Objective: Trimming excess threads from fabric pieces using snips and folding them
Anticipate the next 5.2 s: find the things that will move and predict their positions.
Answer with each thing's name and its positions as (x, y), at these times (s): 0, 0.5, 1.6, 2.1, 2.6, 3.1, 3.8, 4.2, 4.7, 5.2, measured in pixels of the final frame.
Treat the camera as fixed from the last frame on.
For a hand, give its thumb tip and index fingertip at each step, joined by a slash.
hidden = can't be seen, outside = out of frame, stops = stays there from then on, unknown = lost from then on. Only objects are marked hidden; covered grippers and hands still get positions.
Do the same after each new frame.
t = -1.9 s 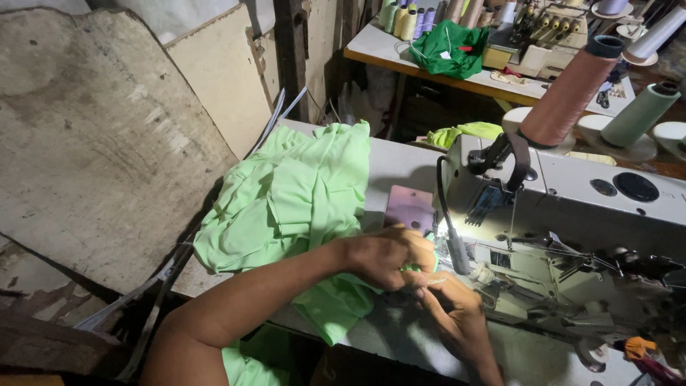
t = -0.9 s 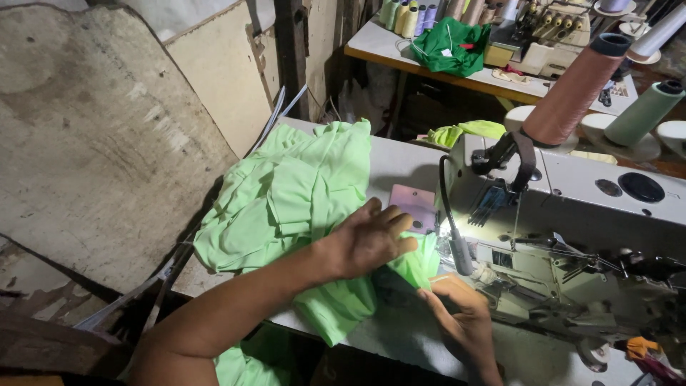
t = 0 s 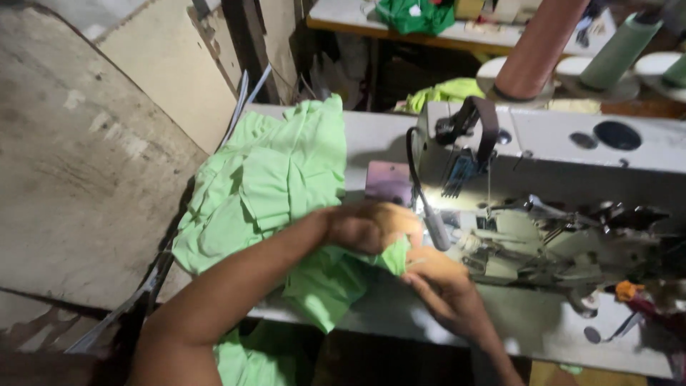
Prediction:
light green garment: (338, 277) (339, 265) (342, 278) (345, 280) (336, 237) (338, 244) (334, 228) (341, 232) (336, 229) (336, 229)
orange-handled thread snips: hidden hidden hidden hidden (467, 307) (467, 318) (484, 328) (433, 267) (436, 263) (422, 267)
left hand: (390, 236)/(413, 242) (401, 232)/(394, 234) (407, 248)/(398, 247) (410, 247)/(396, 245) (401, 272)/(397, 272) (406, 269)/(408, 255) (382, 236)/(378, 241) (404, 245)/(398, 245) (391, 247)/(389, 240) (384, 242)/(391, 241)
right hand: (409, 276)/(407, 282) (424, 252)/(413, 245) (418, 269)/(415, 268) (421, 265)/(419, 259) (457, 307)/(456, 297) (467, 328)/(468, 313) (490, 329)/(483, 324) (423, 274)/(421, 250) (424, 263)/(419, 257) (412, 270)/(408, 255)

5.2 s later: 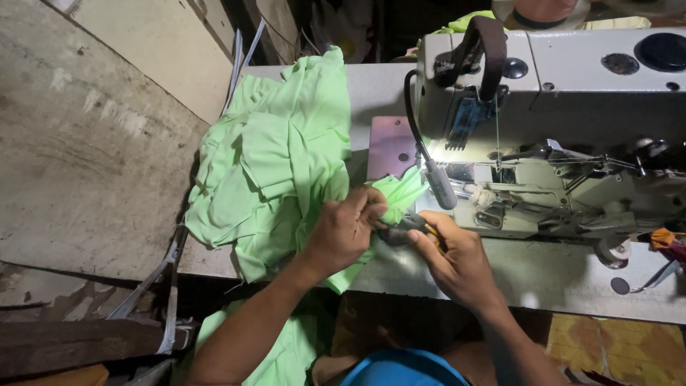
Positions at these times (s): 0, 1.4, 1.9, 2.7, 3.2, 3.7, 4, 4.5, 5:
light green garment: (330, 195) (358, 202) (369, 191) (339, 255) (335, 255) (347, 257) (349, 256) (347, 256) (346, 249)
orange-handled thread snips: (424, 228) (429, 235) hidden hidden hidden hidden hidden (463, 240) (457, 233)
left hand: (383, 205)/(389, 204) (355, 235)/(349, 214) (385, 232)/(405, 206) (380, 213)/(402, 210) (376, 224)/(412, 208) (377, 226)/(405, 215) (382, 222)/(409, 212) (386, 208)/(410, 210) (392, 191)/(413, 194)
right hand: (413, 232)/(409, 218) (403, 225)/(408, 220) (399, 239)/(398, 246) (413, 246)/(412, 248) (420, 245)/(422, 246) (430, 248)/(429, 253) (436, 242)/(434, 244) (435, 223)/(433, 224) (446, 220)/(443, 225)

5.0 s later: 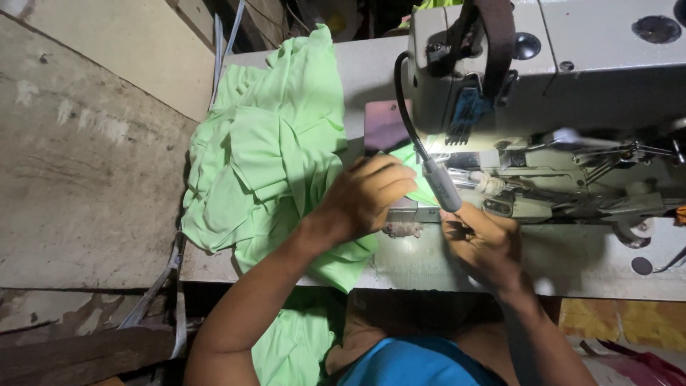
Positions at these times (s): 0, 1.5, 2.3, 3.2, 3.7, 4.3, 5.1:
light green garment: (345, 252) (348, 226) (344, 232) (325, 264) (311, 228) (308, 220) (295, 215)
orange-handled thread snips: (463, 227) (485, 261) (481, 270) (412, 203) (434, 231) (479, 264) (480, 264)
left hand: (390, 187)/(413, 189) (363, 86)/(376, 82) (386, 121)/(400, 123) (371, 196)/(374, 194) (369, 203)/(372, 200) (371, 208)/(372, 205) (352, 218)/(357, 218)
right hand: (451, 213)/(448, 219) (463, 262)/(462, 249) (458, 263)/(456, 254) (399, 205)/(401, 192) (419, 236)/(419, 218) (473, 256)/(473, 258) (481, 252)/(483, 258)

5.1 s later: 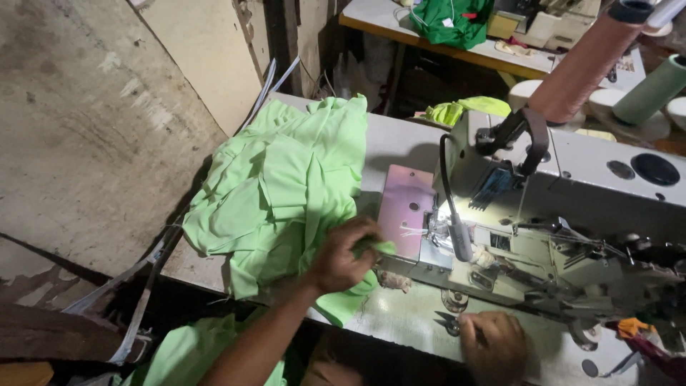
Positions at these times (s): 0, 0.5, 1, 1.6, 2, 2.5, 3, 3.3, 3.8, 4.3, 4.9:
light green garment: (327, 231) (334, 263) (321, 255) (285, 208) (289, 229) (341, 282) (331, 258) (305, 266) (350, 243) (338, 241) (322, 234)
orange-handled thread snips: (461, 327) (476, 331) stops
left hand: (376, 247)/(381, 247) (338, 212)/(332, 205) (274, 208)/(279, 195) (139, 216)/(143, 186) (323, 94)/(319, 90) (374, 144)/(384, 147) (351, 142)/(354, 149) (264, 56)/(239, 66) (283, 103)/(274, 81) (228, 300)/(226, 293) (332, 297)/(339, 280)
right hand: (463, 315)/(465, 321) (383, 283)/(384, 281) (372, 269)/(370, 249) (352, 236)/(347, 249) (362, 234)/(355, 208) (383, 299)/(385, 280) (340, 276)/(338, 277) (412, 359)/(406, 354) (463, 295)/(448, 287) (452, 292)/(444, 289) (415, 319)/(401, 309)

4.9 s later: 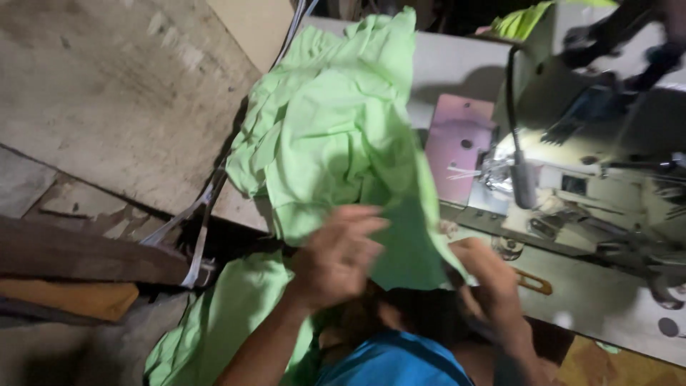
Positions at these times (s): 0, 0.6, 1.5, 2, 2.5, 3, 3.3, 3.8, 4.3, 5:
light green garment: (359, 177) (374, 170) (381, 173) (383, 176) (391, 171) (386, 166) (382, 169) (375, 165) (372, 158) (382, 169)
left hand: (370, 243)/(377, 226) (468, 210)/(475, 206) (479, 237)/(480, 232) (452, 208)/(457, 208) (467, 195)/(464, 206) (468, 228)/(477, 230) (476, 242)/(495, 233) (462, 221)/(474, 221) (439, 216)/(449, 218) (466, 180)/(458, 179)
right hand: (461, 269)/(446, 258) (487, 244)/(481, 239) (491, 226)/(490, 226) (527, 219)/(505, 220) (516, 213)/(498, 228) (502, 226)/(481, 219) (491, 225)/(474, 229) (463, 240)/(482, 203) (466, 226)/(474, 207) (483, 224)/(471, 220)

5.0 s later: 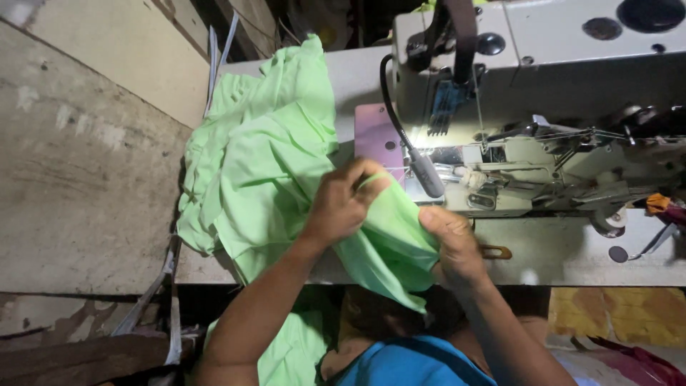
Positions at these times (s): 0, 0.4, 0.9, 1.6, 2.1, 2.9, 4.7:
light green garment: (311, 193) (336, 189) (334, 191) (342, 190) (324, 197) (314, 190) (250, 256)
left hand: (386, 182)/(381, 183) (400, 141)/(396, 136) (403, 140)/(401, 129) (398, 135)/(399, 124) (255, 215)/(257, 203) (423, 336)/(421, 336) unknown
right hand: (420, 215)/(409, 215) (419, 206)/(399, 218) (413, 201)/(399, 218) (413, 200)/(404, 221) (423, 227)/(425, 212) (285, 238)/(289, 238) (281, 297)/(274, 284)

